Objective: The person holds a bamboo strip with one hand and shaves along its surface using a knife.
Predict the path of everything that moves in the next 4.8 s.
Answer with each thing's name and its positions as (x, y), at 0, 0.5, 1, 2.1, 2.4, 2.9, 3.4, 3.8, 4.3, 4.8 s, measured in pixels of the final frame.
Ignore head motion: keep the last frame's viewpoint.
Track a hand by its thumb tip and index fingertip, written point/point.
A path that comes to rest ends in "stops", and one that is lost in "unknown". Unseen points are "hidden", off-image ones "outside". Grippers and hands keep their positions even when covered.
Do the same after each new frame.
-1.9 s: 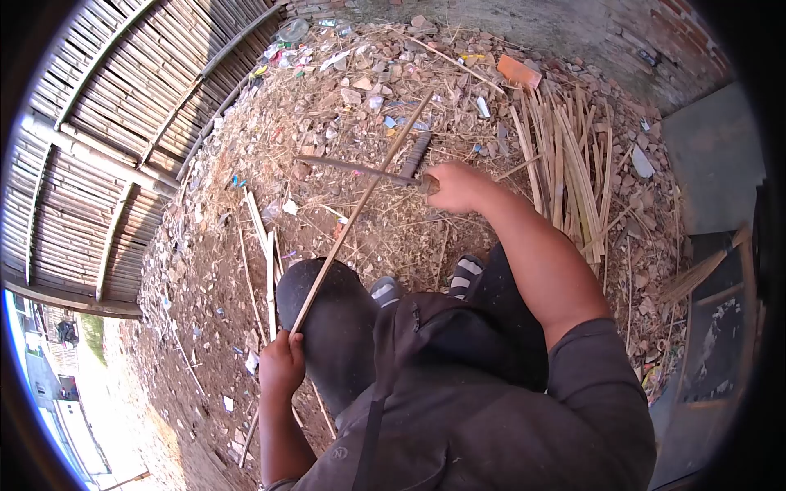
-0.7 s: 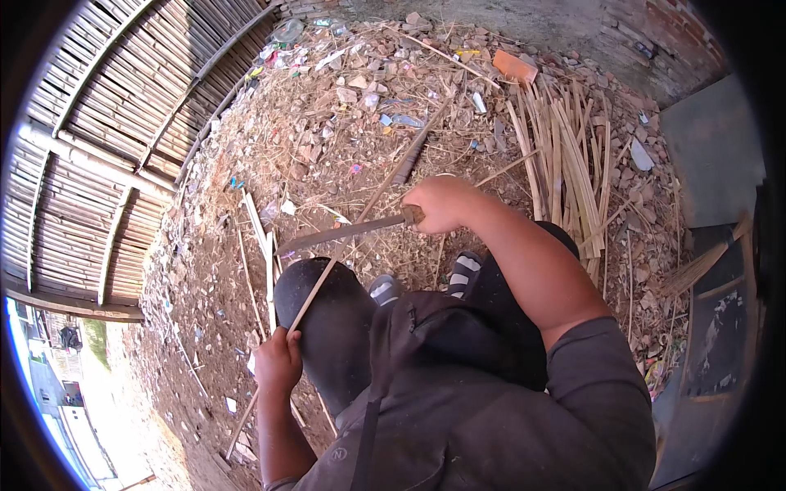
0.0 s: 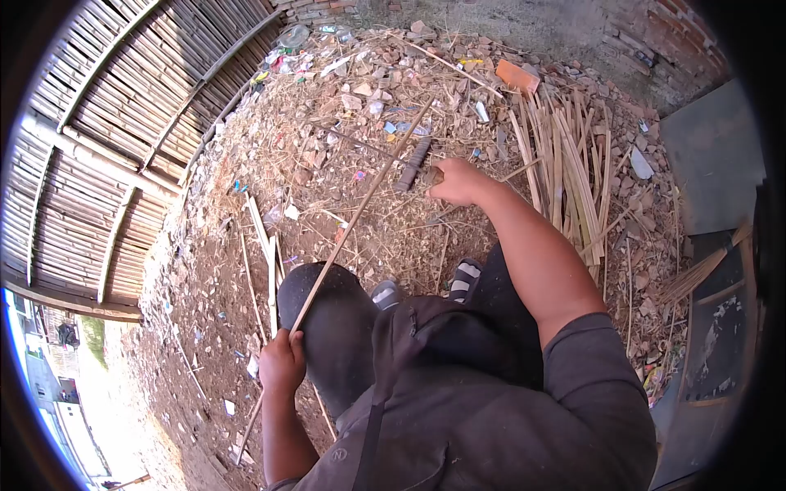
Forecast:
machete knife: (383, 152) (373, 168) (375, 171) (384, 158) (359, 204) (372, 186) (366, 185) (362, 217) (357, 223) (355, 225)
right hand: (432, 198)/(432, 185) (427, 204)/(427, 192) (424, 206)/(430, 195) (436, 197)/(437, 187) (421, 221)/(420, 209) (429, 214)/(433, 202) (425, 212)/(424, 202) (427, 225)/(426, 214) (425, 229)/(420, 217) (423, 229)/(415, 216)

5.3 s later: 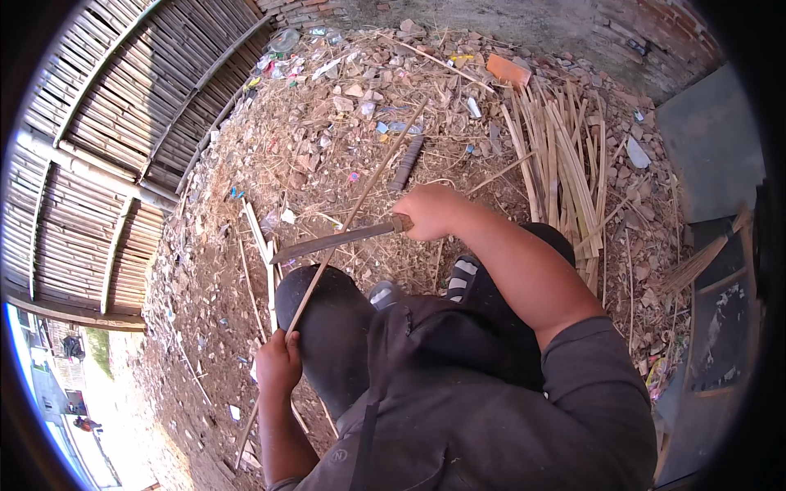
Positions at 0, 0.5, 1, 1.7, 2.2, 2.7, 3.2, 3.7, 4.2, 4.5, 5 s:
long bamboo strip: (318, 274) (318, 272) (318, 268) (307, 297) (310, 305) (316, 300) (342, 298) (338, 265) (348, 263) stops
machete knife: (348, 237) (347, 230) (345, 222) (390, 146) (339, 229) (385, 98) (410, 87) (350, 168) (344, 200) (338, 224) (336, 226)
left hand: (295, 332)/(286, 346) (295, 332)/(288, 343) (294, 337)/(286, 349) (277, 380)/(275, 386) (282, 390)/(279, 399) (299, 379)/(296, 384) (302, 423)/(292, 422) (310, 388)/(306, 398) (308, 376)/(304, 385) stops
right hand: (412, 232)/(411, 219) (412, 230)/(411, 214) (412, 223)/(411, 208) (436, 192)/(436, 175) (406, 215)/(405, 201) (391, 168)/(393, 165) (410, 154)/(413, 152) (401, 206)/(414, 192) (403, 218)/(405, 206) (402, 232)/(399, 220) (404, 232)/(402, 224)

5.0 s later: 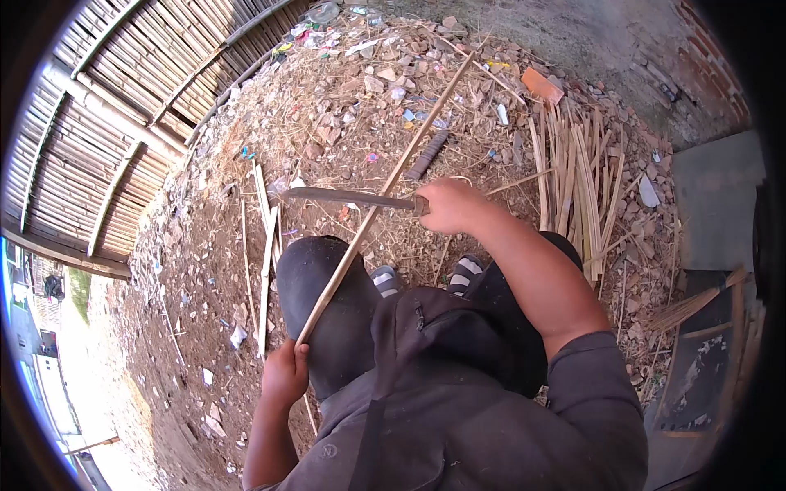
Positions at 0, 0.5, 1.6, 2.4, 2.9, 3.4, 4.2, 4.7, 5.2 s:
machete knife: (361, 199) (359, 225) (409, 143) (363, 230) (360, 240) (377, 194) (370, 231) (380, 197) (418, 142)
left hand: (305, 345)/(296, 356) (306, 343)/(297, 352) (307, 339)/(298, 350) (306, 335)/(298, 348) (306, 335)/(298, 346) (305, 335)/(296, 348) (298, 342)/(291, 355) (297, 346)/(289, 358) (286, 359)/(282, 369)
right hand: (430, 218)/(427, 209) (428, 226)/(426, 217) (464, 183)/(462, 175) (437, 222)/(434, 214) (437, 227)/(429, 217) (451, 211)/(443, 203) (446, 211)/(440, 202) (455, 193)/(449, 186) (470, 180)/(471, 173)

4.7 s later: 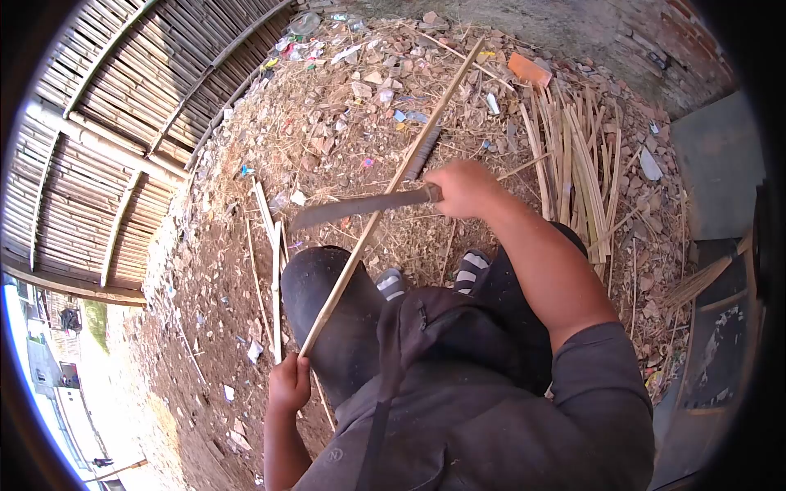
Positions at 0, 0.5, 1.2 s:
long bamboo strip: (362, 241) (354, 245) (345, 240)
machete knife: (370, 204) (402, 144) (360, 213)
left hand: (305, 356)/(299, 368) (296, 369)/(294, 379) (297, 361)/(298, 374)
right hand: (444, 191)/(438, 184) (459, 175)/(459, 169) (424, 215)/(423, 201)

